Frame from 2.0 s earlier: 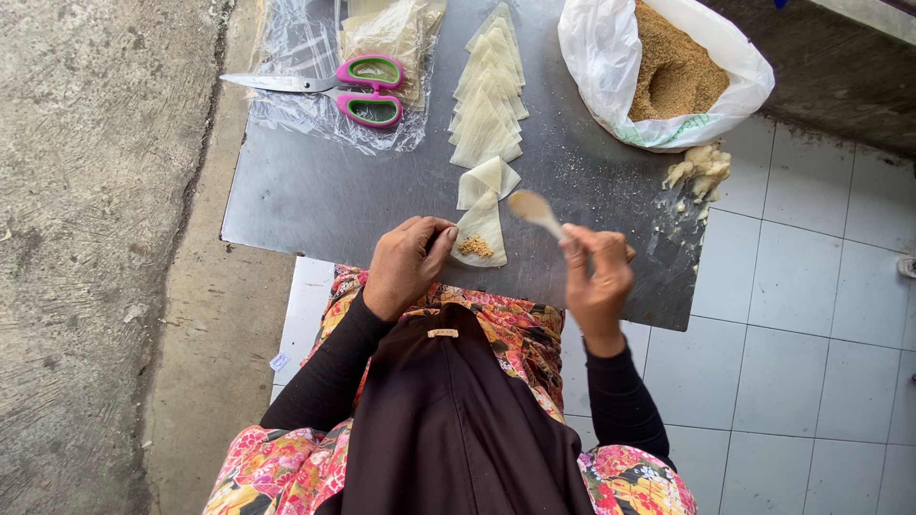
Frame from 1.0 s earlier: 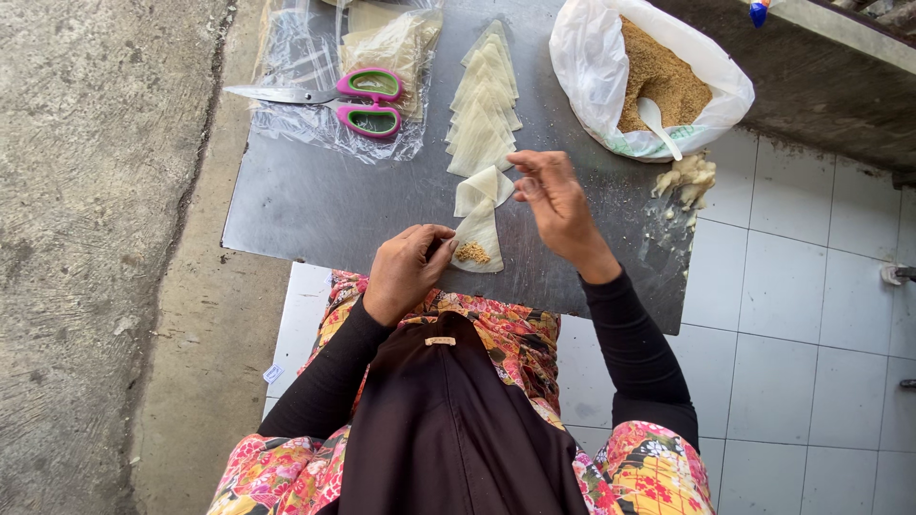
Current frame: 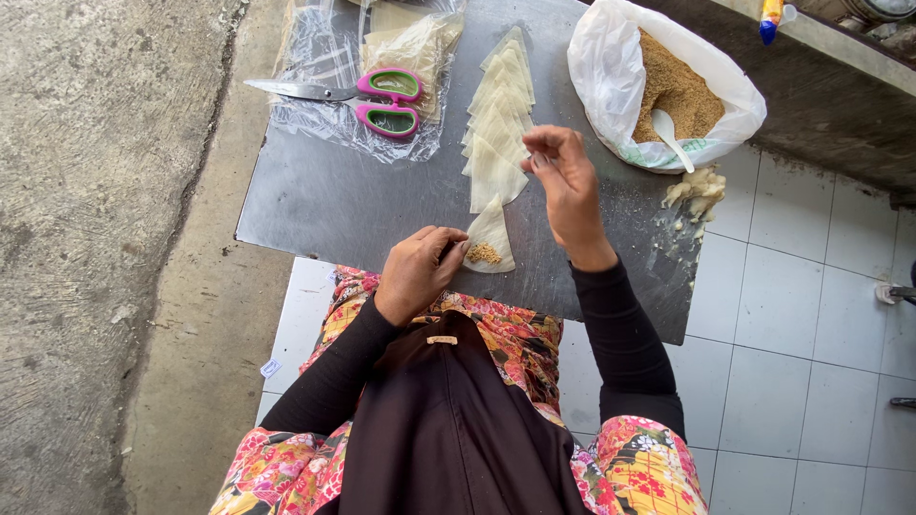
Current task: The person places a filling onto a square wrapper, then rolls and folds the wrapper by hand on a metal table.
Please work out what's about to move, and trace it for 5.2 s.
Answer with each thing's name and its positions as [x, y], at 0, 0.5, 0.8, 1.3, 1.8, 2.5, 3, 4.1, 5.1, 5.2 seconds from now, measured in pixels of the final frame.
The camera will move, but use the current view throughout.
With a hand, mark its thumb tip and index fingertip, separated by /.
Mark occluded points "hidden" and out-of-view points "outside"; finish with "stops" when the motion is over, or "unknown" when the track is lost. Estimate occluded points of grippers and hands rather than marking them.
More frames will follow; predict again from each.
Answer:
left hand: [464, 245]/[462, 237] [467, 250]/[467, 239] [464, 252]/[469, 240] [462, 247]/[467, 225] [472, 259]/[474, 242] [475, 261]/[477, 242] [482, 263]/[483, 248] [485, 263]/[487, 248] [493, 275]/[491, 260] [494, 276]/[491, 260]
right hand: [534, 157]/[529, 142] [516, 280]/[525, 261] [511, 272]/[519, 256] [516, 271]/[519, 258] [520, 265]/[523, 249] [504, 260]/[517, 248] [505, 260]/[515, 248] [496, 261]/[506, 242] [614, 287]/[582, 255] [628, 287]/[614, 258]

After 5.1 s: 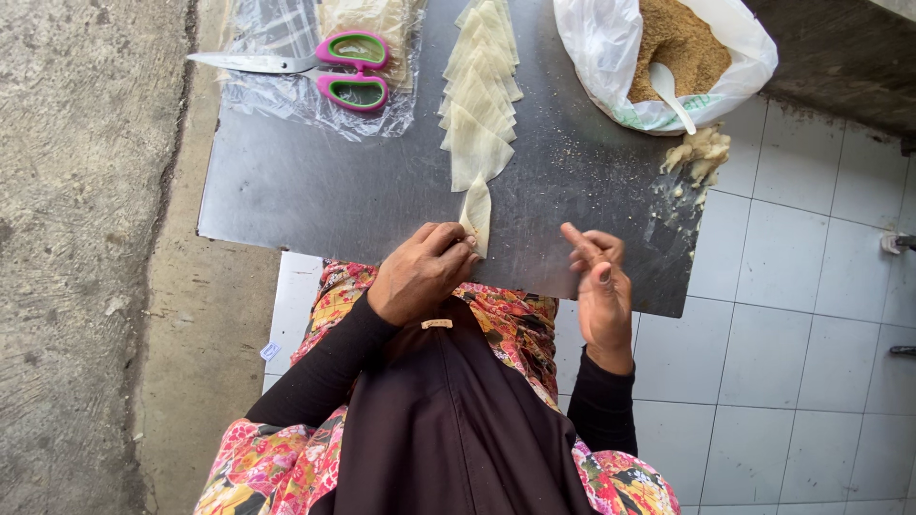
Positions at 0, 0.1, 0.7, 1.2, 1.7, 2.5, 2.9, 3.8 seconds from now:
right hand: [606, 266]/[572, 231] [622, 265]/[608, 232] [751, 266]/[704, 237] [727, 262]/[700, 230] [719, 271]/[697, 249] [524, 268]/[528, 253] [491, 259]/[487, 240] [482, 254]/[482, 236]

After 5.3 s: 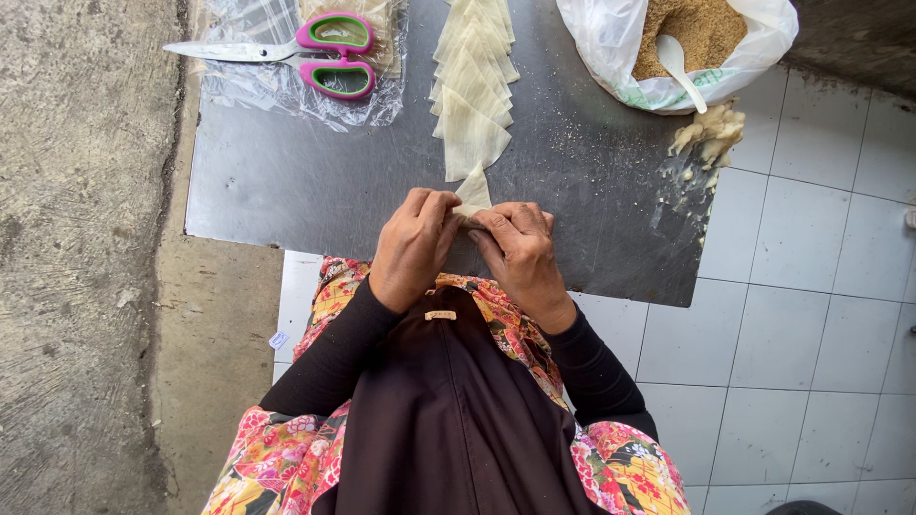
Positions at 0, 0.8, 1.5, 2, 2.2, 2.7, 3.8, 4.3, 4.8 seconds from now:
thin pale pastry wrapper: [472, 202] [471, 202] [471, 197] [469, 197] [470, 194] [470, 196] [469, 222] [467, 200] [471, 198]
left hand: [458, 218]/[453, 202] [459, 217]/[453, 209] [459, 211]/[455, 200] [458, 208]/[450, 200] [459, 205]/[452, 193] [458, 203]/[452, 195] [455, 229]/[453, 216] [443, 202]/[445, 179] [445, 211]/[447, 187]
right hand: [474, 232]/[475, 215] [474, 223]/[475, 209] [469, 220]/[468, 206] [471, 217]/[472, 202] [471, 213]/[472, 202] [476, 211]/[477, 197] [489, 251]/[477, 221] [501, 216]/[486, 172] [510, 208]/[490, 166]

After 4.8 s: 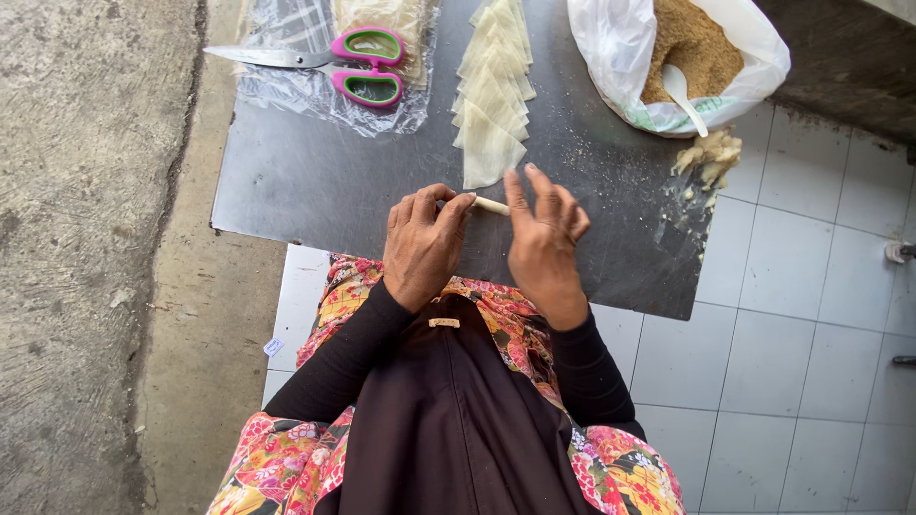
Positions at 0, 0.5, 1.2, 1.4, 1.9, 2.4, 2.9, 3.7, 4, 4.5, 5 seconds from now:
white plastic spoon: [681, 94] [681, 94] [681, 94] [681, 94] [683, 99] [694, 89] [686, 96] [686, 99] [710, 97] [510, 198] [499, 209]
thin pale pastry wrapper: [490, 152] [490, 152] [499, 160] [510, 159] [531, 183] [497, 192] [494, 193] [494, 194] [491, 195] stops
left hand: [464, 217]/[469, 194] [462, 214]/[464, 192] [482, 193]/[473, 184] [496, 188]/[485, 180] [510, 202]/[516, 188] [477, 194]/[469, 172] [470, 199]/[466, 184] [471, 201]/[466, 190] [468, 205]/[462, 192] [462, 206]/[456, 193] [458, 202]/[456, 192]
right hand: [524, 218]/[509, 177] [494, 224]/[499, 211] [499, 305]/[498, 297] [564, 334]/[551, 311] [692, 127]/[702, 128] [710, 125]/[708, 120] [714, 126]/[710, 121] [717, 128]/[711, 122] [733, 132]/[727, 126] [555, 212]/[549, 207] [536, 232]/[536, 228]

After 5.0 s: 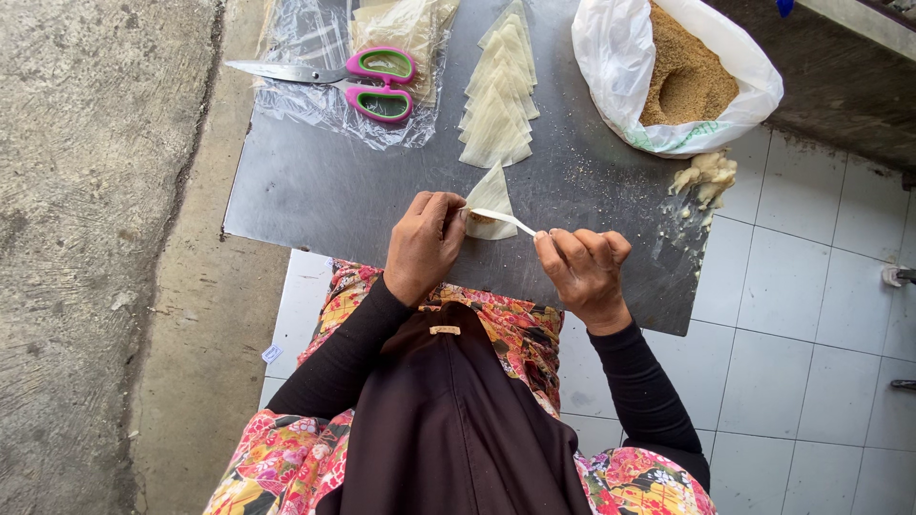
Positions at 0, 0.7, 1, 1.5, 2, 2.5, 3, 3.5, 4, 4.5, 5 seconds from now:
white plastic spoon: [501, 219] [644, 151] [694, 110] [685, 123] stops
left hand: [461, 212]/[459, 202] [463, 213]/[464, 202] [469, 217]/[467, 203] [476, 225]/[474, 212] [478, 227]/[476, 215] [480, 227]/[478, 215] [480, 227]/[479, 214] [482, 226]/[479, 213] [484, 224]/[483, 212] [485, 237]/[485, 219] [482, 240]/[488, 215]
right hand: [537, 242]/[537, 239] [670, 200]/[670, 190] [719, 142]/[724, 137] [521, 250]/[534, 228] [511, 243]/[521, 226] [520, 235]/[524, 224] [511, 234]/[515, 222] [527, 228]/[524, 217] [497, 227]/[499, 213] [495, 249]/[495, 227] [494, 246]/[495, 224]

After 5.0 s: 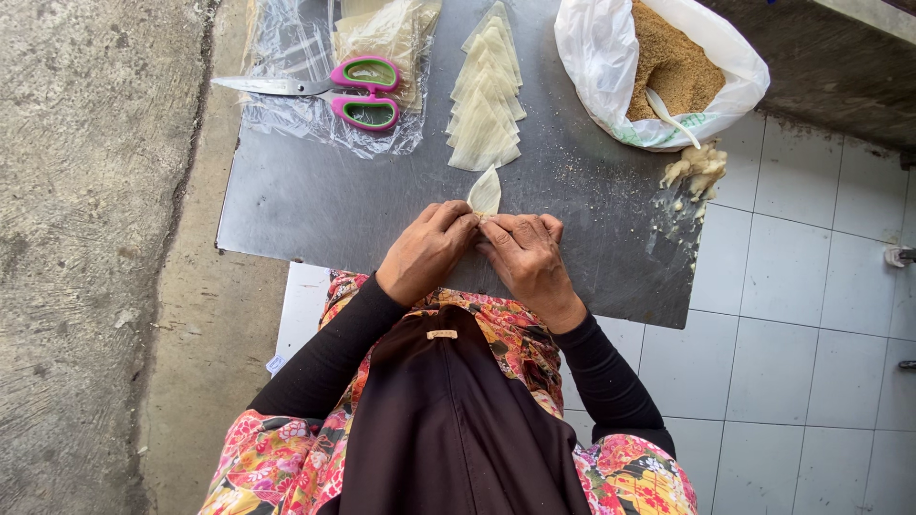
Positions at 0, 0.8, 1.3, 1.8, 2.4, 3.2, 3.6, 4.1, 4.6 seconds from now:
thin pale pastry wrapper: [484, 200] [484, 199] [481, 198] [483, 196] [485, 193] [483, 191] [484, 188] [484, 182] [482, 205]
left hand: [471, 241]/[476, 215] [471, 214]/[471, 199] [468, 206]/[466, 191] [472, 218]/[467, 209] [473, 208]/[467, 196] [470, 200]/[464, 191] [473, 198]/[468, 189] [477, 189]/[469, 177] [472, 212]/[466, 200]
right hand: [483, 245]/[483, 224] [492, 209]/[491, 200] [487, 213]/[490, 199] [482, 218]/[483, 206] [485, 214]/[484, 202] [484, 206]/[486, 197] [489, 198]/[489, 186] [495, 196]/[492, 177] [502, 229]/[490, 201]

